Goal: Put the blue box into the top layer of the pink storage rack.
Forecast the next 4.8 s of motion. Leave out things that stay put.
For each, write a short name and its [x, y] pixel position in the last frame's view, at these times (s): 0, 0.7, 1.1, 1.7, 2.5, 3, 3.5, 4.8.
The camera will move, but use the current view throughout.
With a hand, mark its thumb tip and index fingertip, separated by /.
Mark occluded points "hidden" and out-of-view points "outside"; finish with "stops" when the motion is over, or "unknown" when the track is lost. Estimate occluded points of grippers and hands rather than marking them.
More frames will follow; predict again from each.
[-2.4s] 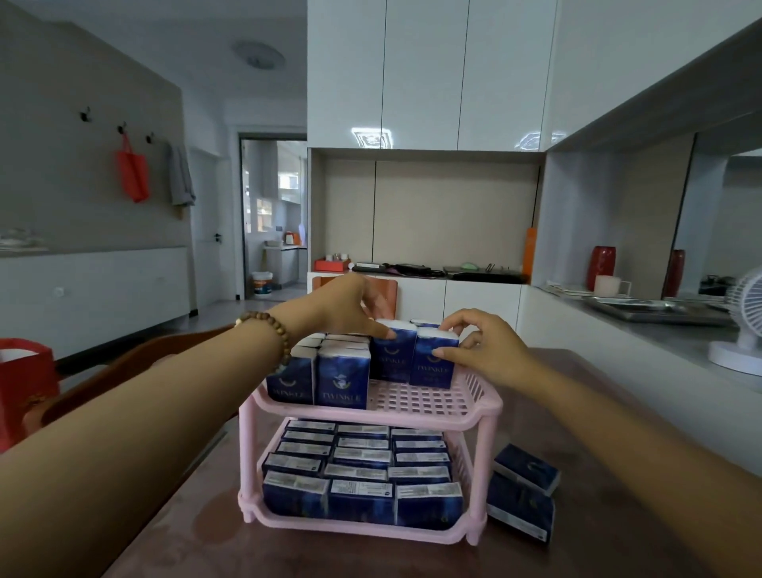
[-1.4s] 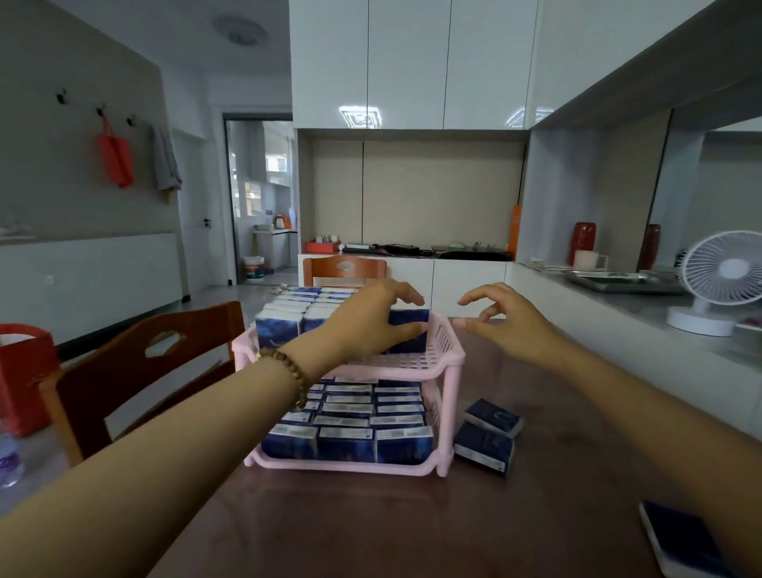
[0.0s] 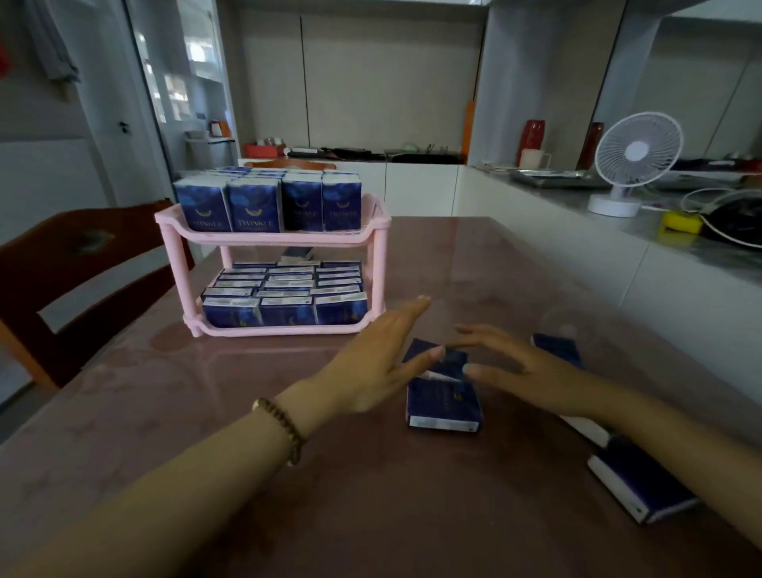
blue tissue pack: [436, 359] [388, 368] [367, 367] [330, 275] [311, 172] [301, 201] stops
blue tissue pack: [443, 404] [412, 418] [403, 417] [393, 271] [357, 180] [339, 202] stops
blue tissue pack: [588, 427] [588, 427] [588, 427] [588, 427] hidden hidden hidden [614, 410]
blue tissue pack: [641, 480] [641, 480] [641, 480] [641, 480] hidden hidden hidden [611, 474]
left hand: [437, 351]/[433, 296] [406, 395]/[380, 349] [370, 371]/[360, 361] [334, 252]/[331, 234] [306, 152]/[307, 145] [296, 183]/[296, 175] [304, 176]/[302, 165] [566, 355]/[538, 360]
right hand: [464, 372]/[443, 342] [429, 413]/[416, 377] [387, 422]/[400, 385] [393, 253]/[387, 223] [363, 165]/[360, 150] [346, 186]/[342, 176] [348, 194]/[346, 173] [596, 412]/[598, 362]

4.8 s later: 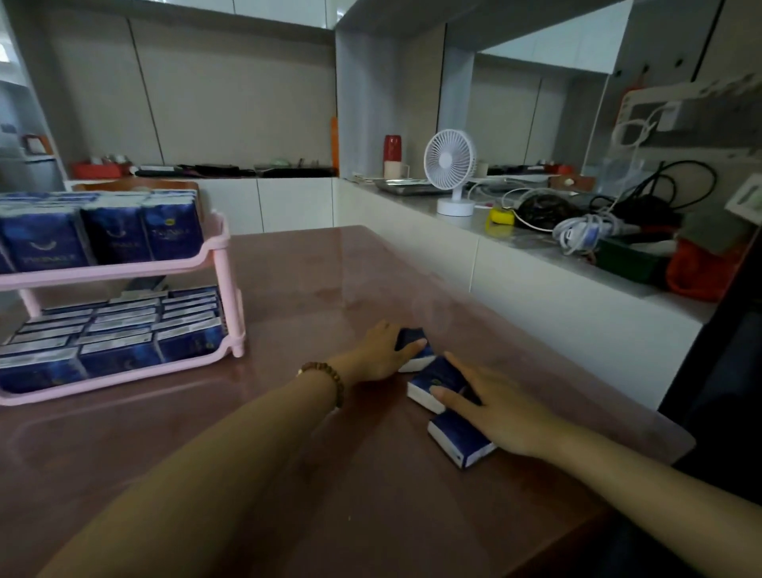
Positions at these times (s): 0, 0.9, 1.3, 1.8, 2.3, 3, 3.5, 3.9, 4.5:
blue tissue pack: [413, 349] [135, 423] [105, 423] [94, 346] [104, 183] [124, 228] [122, 236] [103, 235] [103, 235]
blue tissue pack: [436, 383] [196, 403] [203, 378] [191, 303] [174, 199] [173, 224] [172, 232] [154, 231] [154, 231]
blue tissue pack: [462, 436] [251, 443] [262, 431] [262, 431] [262, 431] [262, 431] [262, 431] [262, 431] [252, 430]
left hand: [420, 342]/[401, 351] [146, 413]/[120, 384] [125, 416]/[121, 406] [83, 329]/[88, 284] [94, 165]/[95, 143] [110, 208]/[116, 199] [110, 200]/[115, 188] [159, 309]/[163, 287] [218, 441]/[213, 431]
right hand: [433, 387]/[439, 343] [184, 399]/[200, 377] [209, 384]/[239, 367] [203, 296]/[202, 260] [185, 187]/[196, 168] [170, 213]/[173, 195] [173, 218]/[176, 196] [208, 294]/[208, 279] [231, 423]/[225, 405]

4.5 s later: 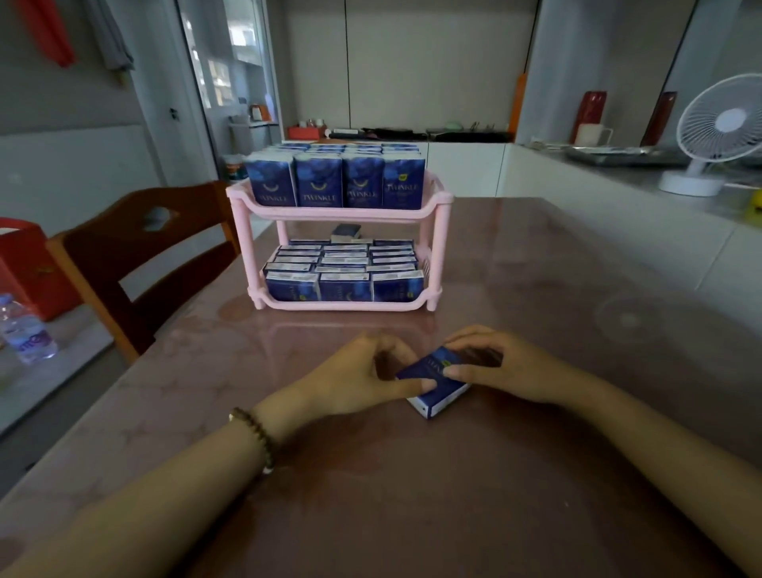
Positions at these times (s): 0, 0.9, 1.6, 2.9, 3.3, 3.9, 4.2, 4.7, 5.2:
pink two-tier storage rack: [342, 238] [342, 238] [342, 238] [467, 240] [458, 236] stops
blue tissue pack: [435, 380] [393, 148] [372, 188] [496, 186] stops
blue tissue pack: [346, 231] [346, 231] [346, 231] [346, 231] [346, 231] [346, 231] [346, 231] [319, 244] [316, 325]
left hand: [429, 382]/[421, 371] [313, 162]/[278, 111] [330, 187]/[292, 129] [428, 182]/[384, 163] [386, 165]/[347, 144] [265, 251]/[258, 240] [286, 258]/[283, 250] [274, 250]/[280, 253] [300, 315]/[304, 315]
right hand: [441, 370]/[433, 352] [392, 132]/[390, 100] [360, 173]/[363, 140] [528, 192]/[556, 154] [546, 126]/[581, 78] [287, 228]/[300, 214] [309, 240]/[327, 227] [299, 248]/[306, 251] [313, 326]/[328, 314]

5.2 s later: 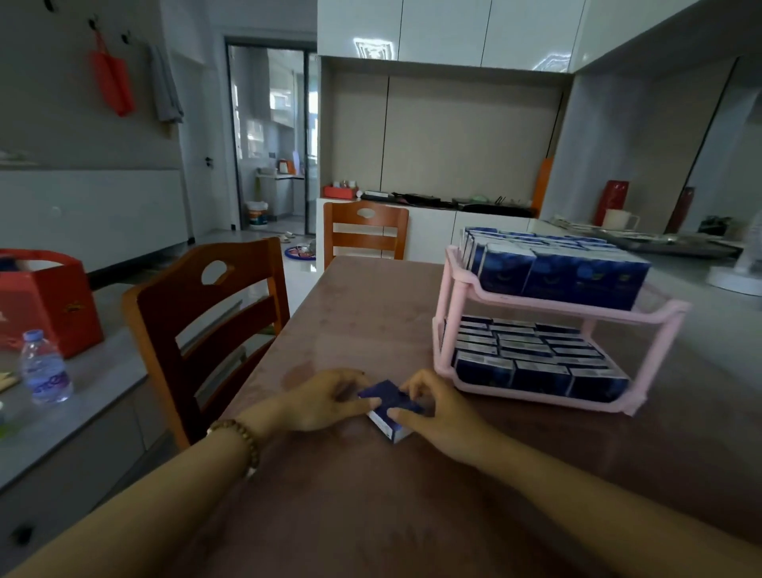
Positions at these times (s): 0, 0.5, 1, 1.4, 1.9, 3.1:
blue tissue pack: [391, 409] [462, 459] [589, 323] [683, 246] [624, 284] [583, 280]
left hand: [379, 398]/[378, 396] [454, 454]/[444, 396] [592, 324]/[579, 278] [542, 263]/[537, 220] [525, 276]/[514, 219] [485, 268]/[455, 236]
right hand: [392, 412]/[410, 401] [474, 468]/[476, 415] [616, 333]/[609, 319] [712, 228]/[698, 203] [633, 282]/[628, 247] [594, 280]/[582, 258]

